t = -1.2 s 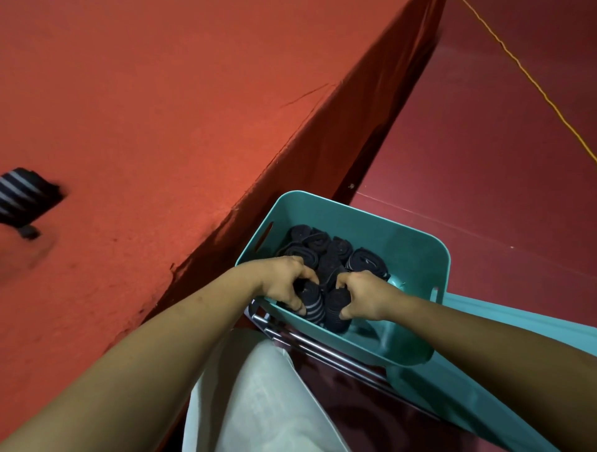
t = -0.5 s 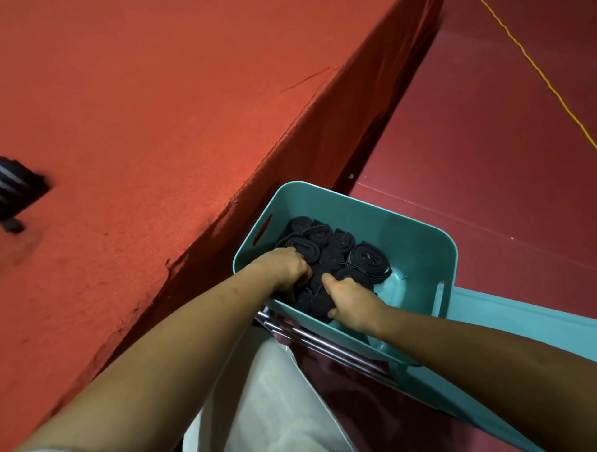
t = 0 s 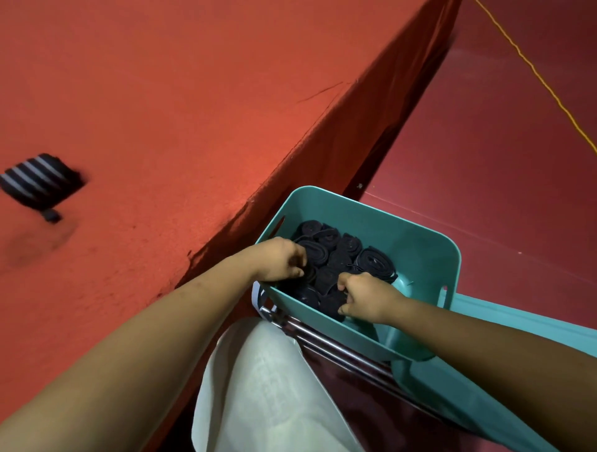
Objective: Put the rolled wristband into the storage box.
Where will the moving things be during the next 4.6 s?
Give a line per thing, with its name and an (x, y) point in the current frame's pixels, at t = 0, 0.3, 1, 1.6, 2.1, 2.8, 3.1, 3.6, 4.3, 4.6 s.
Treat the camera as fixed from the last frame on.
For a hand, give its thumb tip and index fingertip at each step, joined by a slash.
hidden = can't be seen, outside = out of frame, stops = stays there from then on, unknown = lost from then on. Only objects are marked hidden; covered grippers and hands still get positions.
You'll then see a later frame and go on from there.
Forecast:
black rolled wristband with grey stripes: (41, 182) (41, 182) (41, 182) (25, 169) (144, 179) (356, 255) (378, 305) (354, 309) (364, 315) hidden
left hand: (300, 273)/(302, 265) (240, 228)/(243, 222) (7, 207)/outside (25, 197)/outside (128, 220)/(110, 170) (317, 267)/(314, 245) (336, 295)/(327, 249) (323, 307)/(328, 249) (344, 260)/(332, 244) (421, 258)/(417, 246)
right hand: (337, 311)/(340, 292) (308, 245)/(314, 232) (68, 181)/(63, 154) (30, 173)/(31, 150) (143, 167)/(151, 169) (360, 261)/(360, 230) (385, 314)/(368, 276) (359, 333)/(349, 285) (361, 294)/(372, 280) (483, 279)/(488, 278)

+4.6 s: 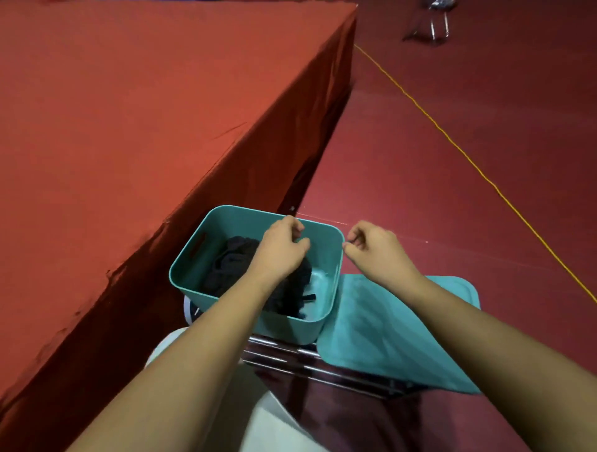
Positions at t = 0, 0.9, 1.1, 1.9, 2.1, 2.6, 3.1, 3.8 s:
teal plastic box lid: (401, 333) (449, 283) (443, 232) (264, 248) (264, 260) (268, 259) (271, 262) (273, 265)
left hand: (305, 241)/(302, 233) (383, 263)/(372, 240) (388, 225)/(356, 202) (198, 239)/(172, 245) (196, 256)/(172, 264) (202, 257)/(181, 266) (202, 260)/(185, 266) (207, 262)/(183, 241)
right hand: (347, 247)/(350, 245) (534, 280)/(550, 282) (530, 265)/(529, 261) (343, 235)/(355, 236) (335, 243)/(347, 245) (337, 243)/(347, 241) (338, 246)/(344, 249) (342, 259)/(348, 242)

